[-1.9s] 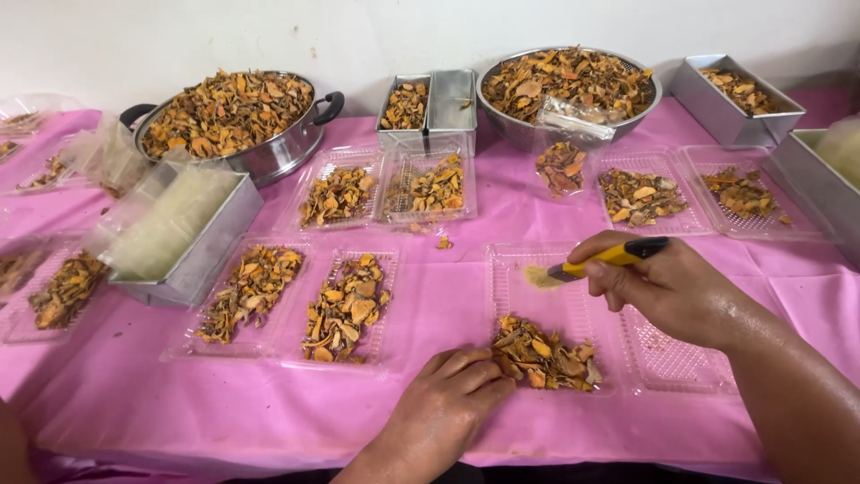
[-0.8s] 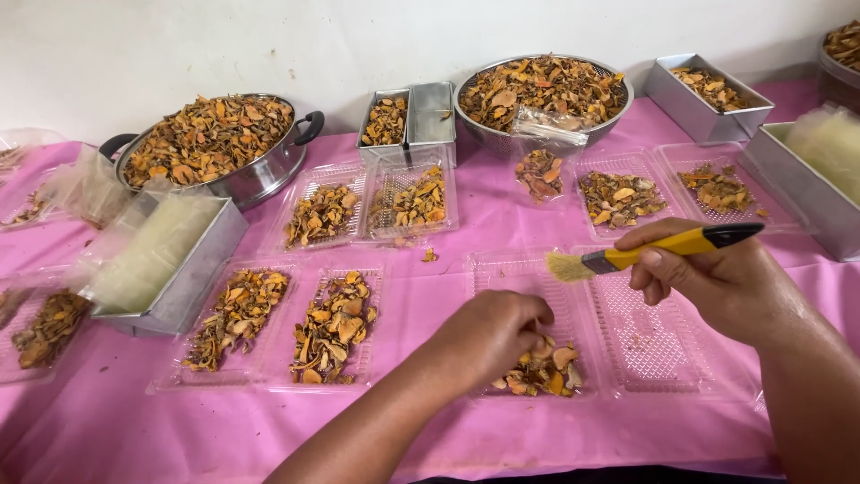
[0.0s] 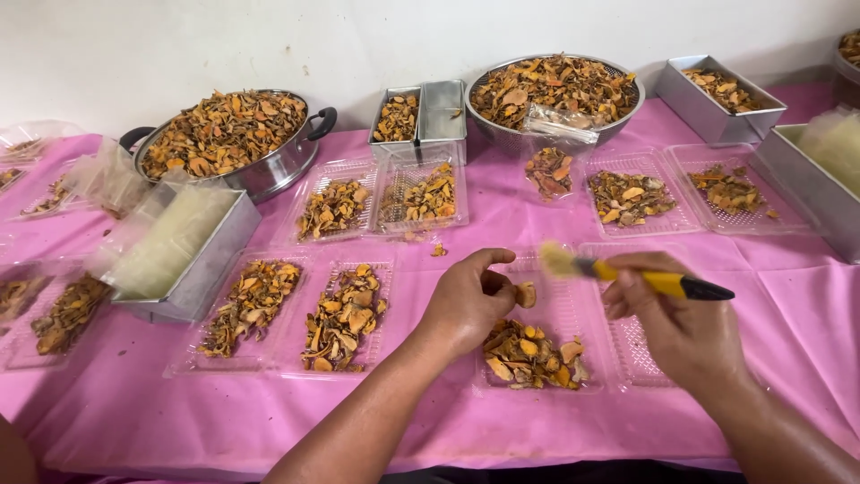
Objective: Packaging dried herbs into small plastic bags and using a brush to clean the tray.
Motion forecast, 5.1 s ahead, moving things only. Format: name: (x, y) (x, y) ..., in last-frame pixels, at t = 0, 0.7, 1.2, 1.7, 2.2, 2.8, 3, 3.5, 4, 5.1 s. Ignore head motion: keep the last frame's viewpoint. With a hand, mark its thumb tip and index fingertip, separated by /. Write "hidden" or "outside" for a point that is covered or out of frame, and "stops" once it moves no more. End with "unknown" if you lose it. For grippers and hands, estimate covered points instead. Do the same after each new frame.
yellow-handled paintbrush: (636, 276) (696, 239) (695, 248) (692, 252) (690, 255) (692, 261) (696, 285) (649, 293) (707, 282) (701, 287)
round dried herb slice: (525, 294) (519, 264) (510, 278) stops
small orange dried herb slice: hidden hidden hidden hidden hidden hidden (537, 319) (543, 308) hidden (501, 271)
left hand: (514, 293)/(515, 259) (509, 249)/(523, 243) (513, 315)/(522, 315) (509, 332)/(516, 334) (509, 337)/(520, 339) (509, 331)/(516, 341) (519, 309)/(529, 315) (530, 300)/(534, 297) (499, 275)/(504, 256) (502, 339)/(547, 323)
right hand: (629, 281)/(612, 268) (701, 225)/(677, 232) (697, 233)/(674, 238) (695, 238)/(669, 240) (692, 242)/(665, 244) (692, 248)/(666, 250) (689, 289)/(661, 277) (671, 276)/(637, 282) (720, 269)/(687, 273) (707, 273)/(681, 278)

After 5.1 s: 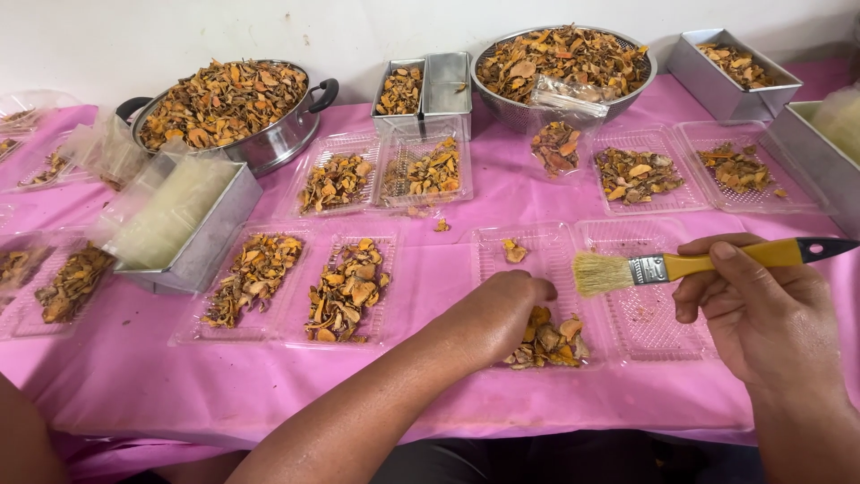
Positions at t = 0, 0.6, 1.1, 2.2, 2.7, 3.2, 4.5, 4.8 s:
yellow-handled paintbrush: (712, 262) (664, 283) (662, 283) (718, 274) (720, 279) (718, 278) (676, 324) (641, 317)
small brown dried herb slice: hidden (539, 284) (546, 267) (492, 247) (492, 247) (492, 247) hidden hidden
left hand: (508, 314)/(553, 298) (532, 298)/(530, 237) (533, 281)/(519, 227) (528, 329)/(540, 339) (539, 322)/(537, 322) (544, 341)/(553, 340) (539, 278)/(537, 286) (531, 269)/(535, 269)
right hand: (720, 248)/(692, 253) (658, 295)/(638, 272) (659, 279)/(634, 276) (714, 263)/(692, 258) (714, 266)/(691, 262) (713, 264)/(691, 262) (667, 317)/(649, 307) (636, 321)/(621, 299)

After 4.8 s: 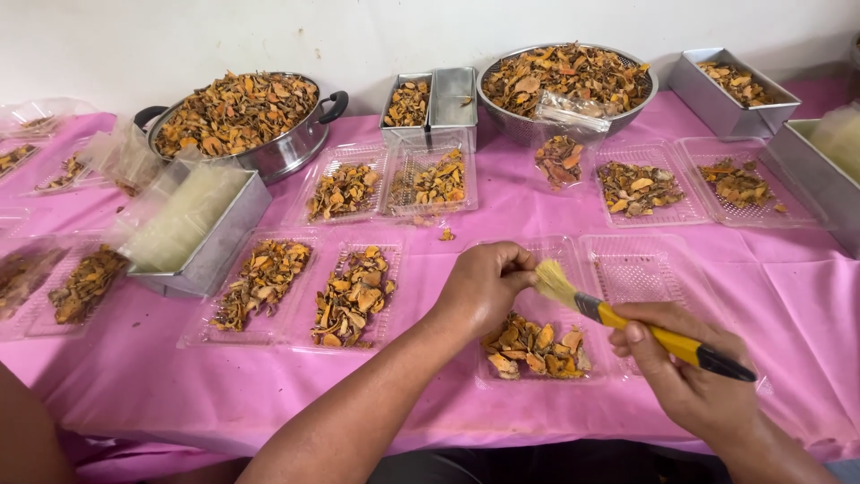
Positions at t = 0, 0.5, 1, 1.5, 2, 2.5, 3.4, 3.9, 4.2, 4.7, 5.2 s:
yellow-handled paintbrush: (642, 327) (670, 283) (689, 297) (709, 300) (717, 299) (666, 346) (684, 308) (714, 311) (713, 311) (622, 329) (612, 325)
tan dried herb slice: (540, 281) (549, 273) (520, 254) (536, 264) stops
long dried herb slice: hidden hidden hidden hidden hidden (535, 294) (513, 262) (509, 258) (509, 258) hidden hidden
left hand: (534, 278)/(538, 278) (540, 270)/(541, 264) (524, 253)/(522, 258) (527, 318)/(528, 325) (537, 334)/(545, 338) (528, 285)/(537, 286) (513, 242)/(522, 245) (514, 302)/(527, 310) (529, 330)/(527, 301) (526, 289)/(531, 293) (527, 282)/(528, 279)
right hand: (637, 331)/(623, 309) (686, 271)/(661, 281) (697, 281)/(668, 286) (714, 285)/(698, 292) (724, 286)/(705, 292) (654, 339)/(633, 330) (685, 297)/(664, 295) (711, 301)/(693, 298) (711, 300)/(692, 295) (612, 340)/(601, 318) (606, 341)/(598, 311)

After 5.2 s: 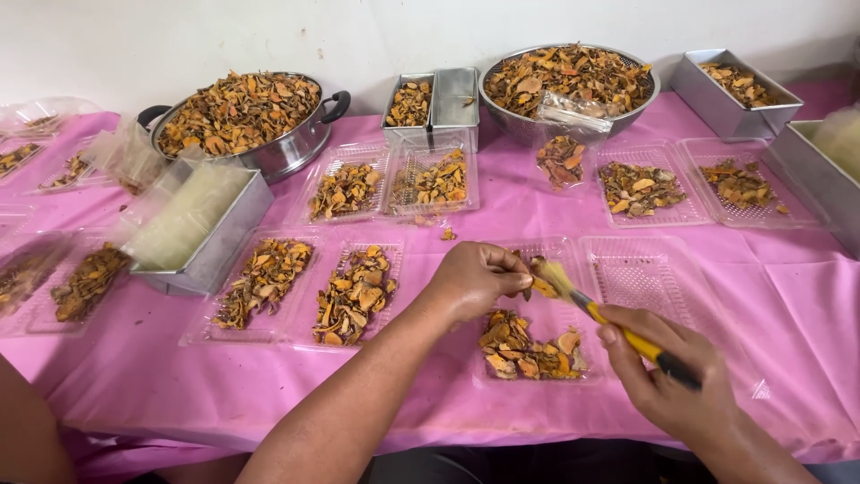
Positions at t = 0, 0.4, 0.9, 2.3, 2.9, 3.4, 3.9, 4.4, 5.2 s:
yellow-handled paintbrush: (615, 324) (610, 312) (701, 282) (668, 358) (728, 306) (735, 317) (719, 327) (721, 327) (658, 373)
thin orange dried herb slice: (540, 286) (544, 265) (514, 257) hidden hidden hidden hidden hidden hidden
left hand: (531, 281)/(532, 279) (534, 260)/(534, 252) (514, 250)/(524, 254) (555, 300)/(558, 291) (540, 286)/(542, 278) (510, 269)/(509, 269) (514, 338)/(514, 337) (494, 333)/(520, 333) (525, 299)/(534, 302)
right hand: (610, 340)/(602, 310) (636, 293)/(614, 304) (715, 277)/(698, 275) (664, 358)/(645, 336) (750, 301)/(737, 302) (763, 316)/(732, 307) (737, 325)/(712, 310) (738, 323)/(716, 313) (653, 371)/(633, 347)

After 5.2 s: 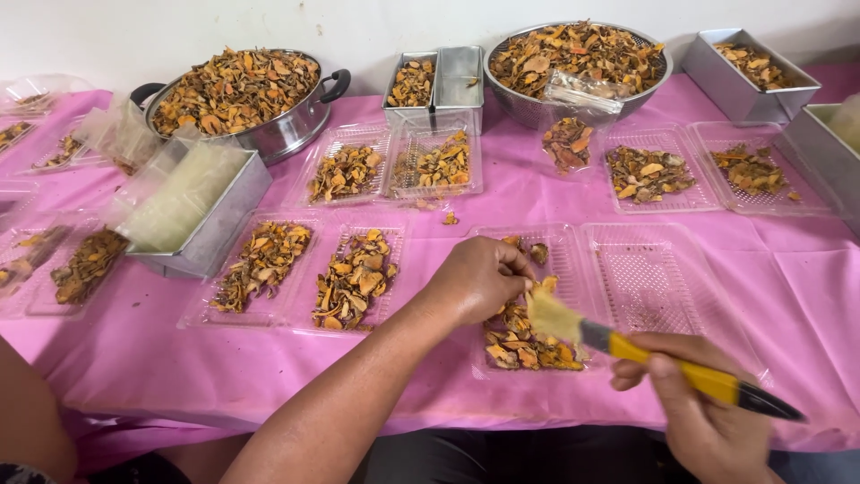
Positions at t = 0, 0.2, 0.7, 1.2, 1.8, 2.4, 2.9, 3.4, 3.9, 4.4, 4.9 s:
yellow-handled paintbrush: (661, 359) (678, 325) (684, 289) (683, 271) (745, 306) (757, 323) (753, 326) (709, 339) (674, 330) (656, 350) (725, 294)
lobed orange dried herb slice: (540, 292) (540, 294) (554, 282) (560, 269) (530, 245) (516, 273) (516, 273) hidden hidden hidden hidden
pale dried herb slice: hidden hidden hidden hidden hidden hidden hidden (537, 303) (538, 304) (536, 290) (523, 269)
left hand: (527, 284)/(536, 287) (527, 285)/(538, 287) (540, 273)/(548, 266) (544, 261)/(550, 250) (506, 240)/(522, 243) (544, 344)/(555, 356) (559, 328)/(573, 335) (538, 310)/(544, 305) (537, 308)/(544, 295) (536, 303)/(546, 291) (515, 256)/(526, 265)
right hand: (656, 358)/(636, 333) (669, 325)/(656, 305) (694, 286)/(666, 285) (706, 267)/(676, 269) (774, 297)/(740, 299) (799, 321)/(752, 307) (790, 326)/(750, 311) (703, 341)/(677, 319) (683, 323)/(655, 313) (668, 345)/(647, 320) (719, 286)/(699, 275)

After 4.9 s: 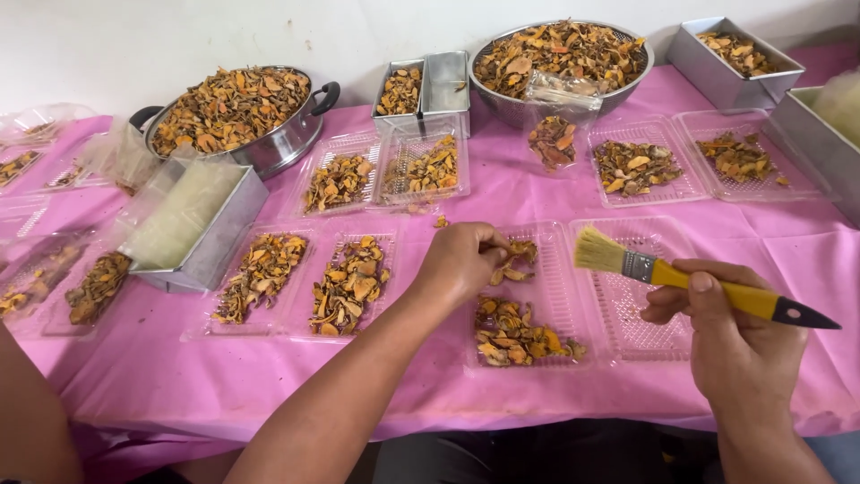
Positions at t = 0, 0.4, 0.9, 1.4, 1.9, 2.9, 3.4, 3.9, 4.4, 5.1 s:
yellow-handled paintbrush: (704, 282) (690, 272) (736, 298) (741, 313) (686, 300) (712, 318) (574, 352) (569, 350) (574, 351) (622, 357)
pale dried herb slice: (511, 269) (547, 261) hidden hidden hidden hidden hidden hidden hidden hidden
left hand: (503, 257)/(513, 265) (537, 271)/(544, 268) (519, 273)/(526, 273) (579, 365)/(569, 361) (532, 306)/(538, 310) (484, 312)/(499, 329) (483, 333)/(490, 343) (493, 330)/(509, 344) (508, 330)/(549, 338) (530, 362)/(534, 378)
right hand: (697, 275)/(679, 265) (683, 274)/(667, 255) (726, 286)/(709, 275) (734, 303)/(715, 290) (676, 308)/(656, 288) (706, 310)/(689, 297) (564, 362)/(566, 339) (560, 360)/(562, 335) (563, 360)/(567, 336) (614, 367)/(619, 337)

